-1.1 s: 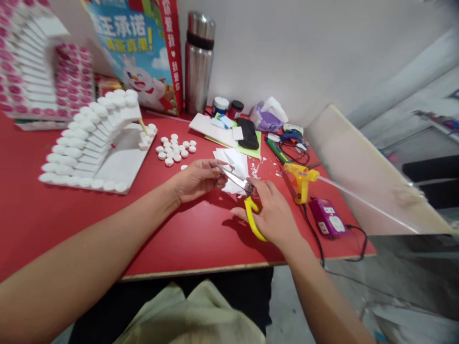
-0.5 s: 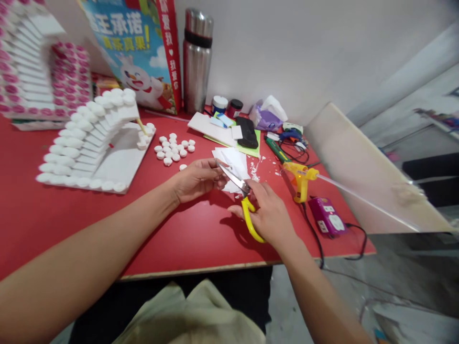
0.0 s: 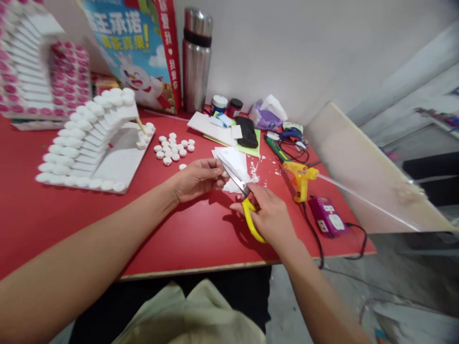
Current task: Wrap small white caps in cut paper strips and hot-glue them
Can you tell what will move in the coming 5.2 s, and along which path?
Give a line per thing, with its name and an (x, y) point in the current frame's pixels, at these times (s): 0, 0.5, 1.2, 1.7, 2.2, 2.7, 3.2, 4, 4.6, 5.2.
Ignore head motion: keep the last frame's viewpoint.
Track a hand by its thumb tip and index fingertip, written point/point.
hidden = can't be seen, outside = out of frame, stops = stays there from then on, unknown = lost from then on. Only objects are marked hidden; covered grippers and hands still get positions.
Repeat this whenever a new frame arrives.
yellow-handled scissors: (246, 197) (253, 196) (249, 198) (260, 196) (248, 198) (257, 196) (270, 185) stops
right hand: (233, 203)/(243, 187) (235, 204)/(248, 180) (233, 205)/(244, 187) (241, 203)/(254, 182) (231, 211)/(245, 184) (245, 196)/(254, 189) (270, 188)/(276, 184) (222, 168)/(225, 171) (229, 168)/(231, 172) (229, 166)/(230, 173)

